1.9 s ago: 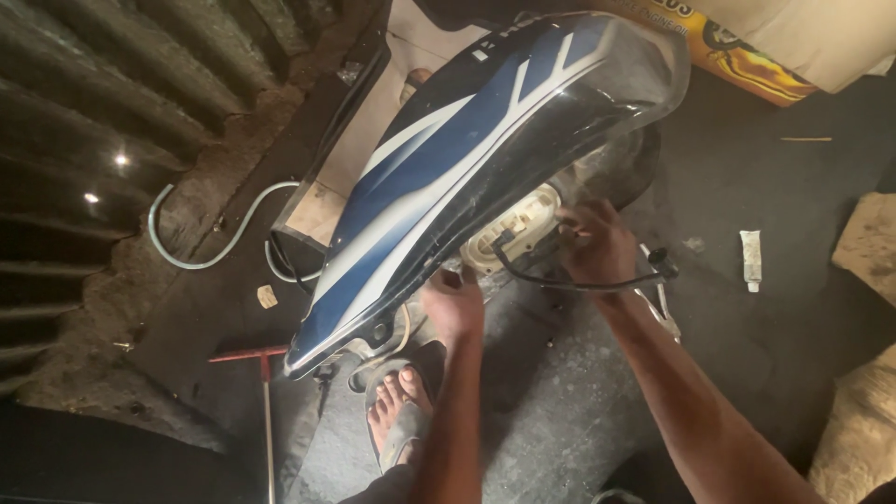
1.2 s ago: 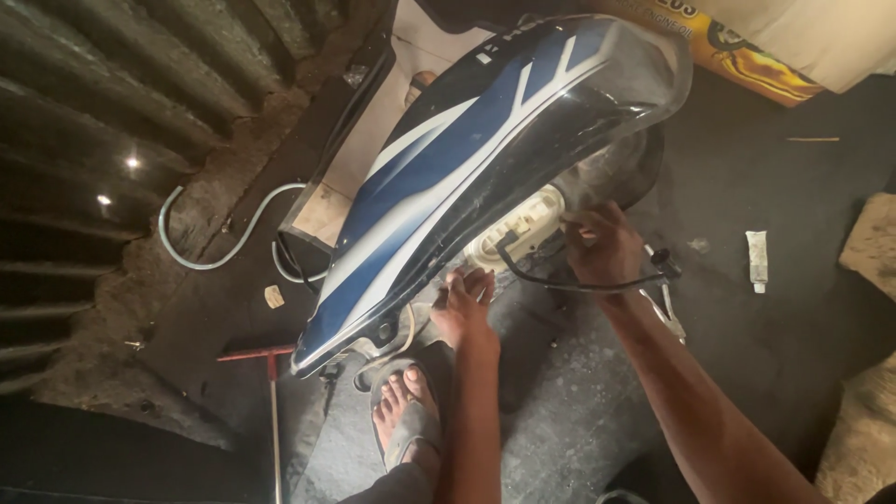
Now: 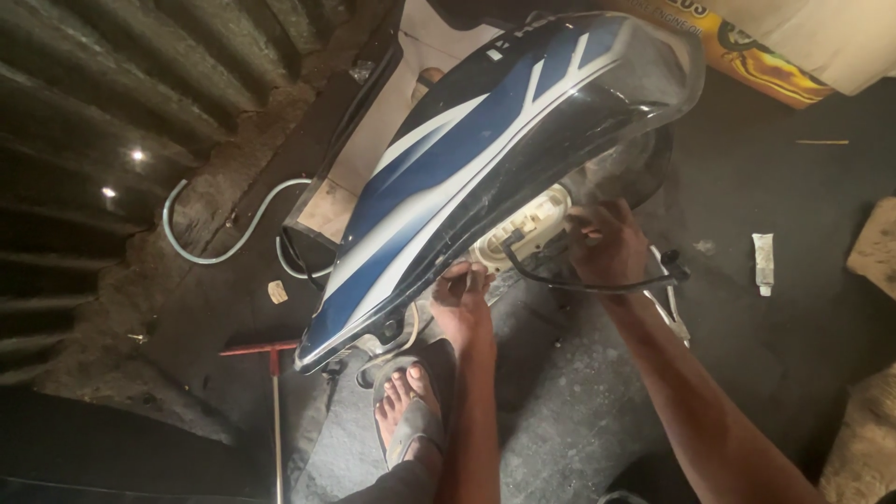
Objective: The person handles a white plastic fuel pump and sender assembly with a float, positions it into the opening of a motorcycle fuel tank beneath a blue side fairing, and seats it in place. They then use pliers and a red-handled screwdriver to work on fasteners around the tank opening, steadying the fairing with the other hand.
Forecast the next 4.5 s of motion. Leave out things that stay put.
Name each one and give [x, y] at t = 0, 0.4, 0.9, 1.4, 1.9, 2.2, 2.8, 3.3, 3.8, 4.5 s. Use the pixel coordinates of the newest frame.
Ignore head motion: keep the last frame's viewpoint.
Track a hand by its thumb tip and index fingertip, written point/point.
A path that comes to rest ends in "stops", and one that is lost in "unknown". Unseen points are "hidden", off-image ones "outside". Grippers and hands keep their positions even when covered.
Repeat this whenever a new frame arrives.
left hand: [474, 265]/[470, 262] [462, 256]/[450, 247] [464, 249]/[448, 241] [462, 246]/[453, 249] [447, 233]/[439, 239] [466, 234]/[450, 232] [445, 247]/[436, 244] [472, 252]/[476, 235] [466, 251]/[464, 240] [470, 248]/[465, 238]
right hand: [570, 218]/[574, 212] [568, 220]/[573, 214] [565, 219]/[571, 213] [572, 228]/[581, 215] [666, 211]/[669, 197] [761, 226]/[770, 207] [738, 275]/[725, 250] [738, 283]/[750, 253] [725, 281]/[738, 251] [708, 282]/[723, 249]

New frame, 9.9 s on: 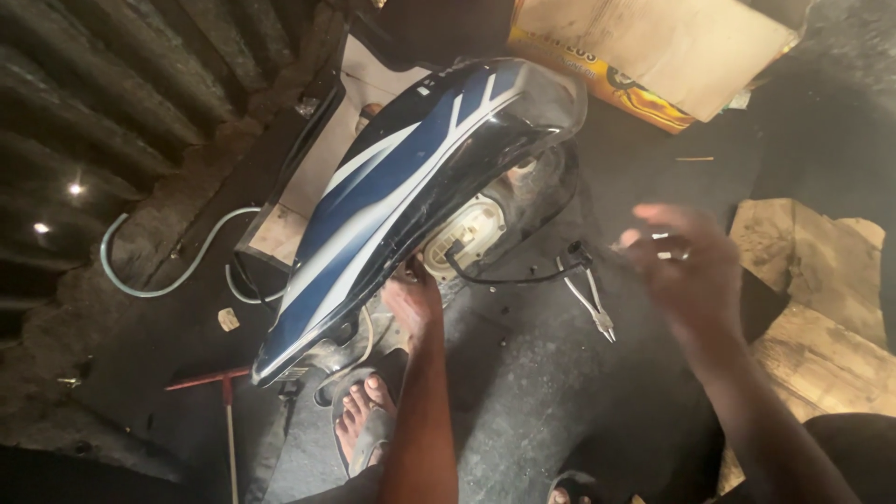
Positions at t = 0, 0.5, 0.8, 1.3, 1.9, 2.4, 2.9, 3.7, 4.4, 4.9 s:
left hand: [413, 256]/[412, 256] [452, 303]/[442, 296] [510, 345]/[501, 332] [515, 347]/[512, 333] [467, 297]/[465, 289] [455, 285]/[460, 282] [447, 282]/[442, 278] stops
right hand: [631, 240]/[641, 213] [517, 307]/[523, 308] [505, 310]/[510, 312] [578, 180]/[576, 167] [480, 183]/[471, 165] [480, 182]/[479, 169] [472, 178]/[477, 166] [491, 212]/[502, 183] [490, 214]/[501, 187] [482, 208]/[482, 183]

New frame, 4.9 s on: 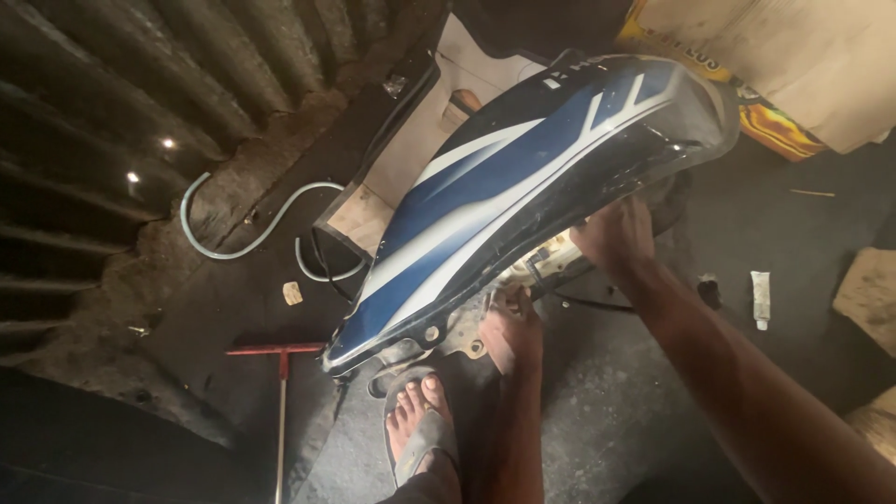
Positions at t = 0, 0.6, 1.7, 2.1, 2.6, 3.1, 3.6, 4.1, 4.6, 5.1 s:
left hand: [521, 289]/[518, 285] [521, 289]/[516, 284] [520, 292]/[514, 288] [516, 293]/[517, 287] [517, 292]/[516, 287] [513, 295]/[515, 284] [511, 294]/[503, 285] [505, 295]/[491, 289] [504, 293]/[487, 284] [505, 287]/[476, 303]
right hand: [574, 218]/[580, 191] [574, 226]/[588, 196] [569, 217]/[577, 189] [570, 220]/[582, 187] [566, 230]/[576, 219] [541, 322]/[550, 309] [526, 299]/[534, 291] [531, 293]/[532, 292] stops

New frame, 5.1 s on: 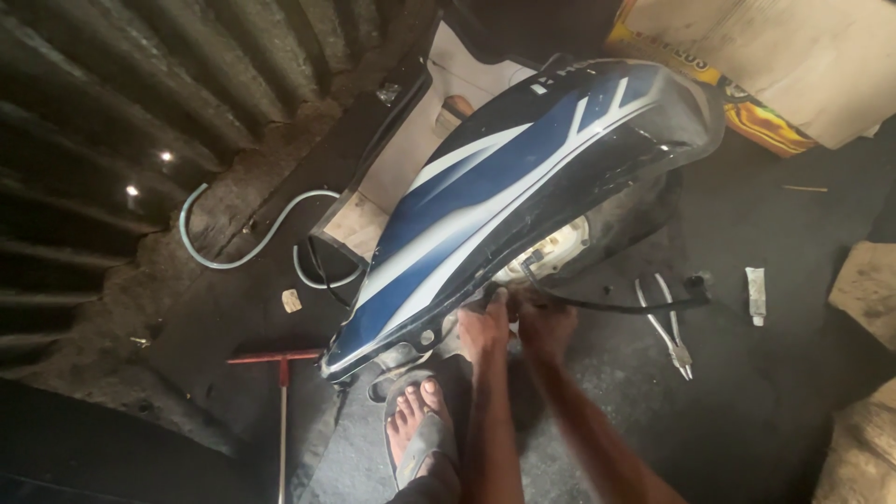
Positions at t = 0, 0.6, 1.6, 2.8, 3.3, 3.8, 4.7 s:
small dark metal nut: [609, 290] hidden [561, 308] [551, 322] hidden hidden hidden
left hand: [496, 290]/[469, 307] [513, 289]/[523, 293] [516, 286]/[518, 296] [531, 307]/[535, 311] [507, 286]/[503, 279] [510, 245]/[498, 245] [518, 241]/[502, 237]
right hand: [518, 289]/[521, 292] [610, 290]/[616, 290] [565, 303]/[566, 305] [548, 313]/[540, 305] [559, 293]/[556, 284] [556, 266]/[559, 260] [551, 268]/[557, 262]

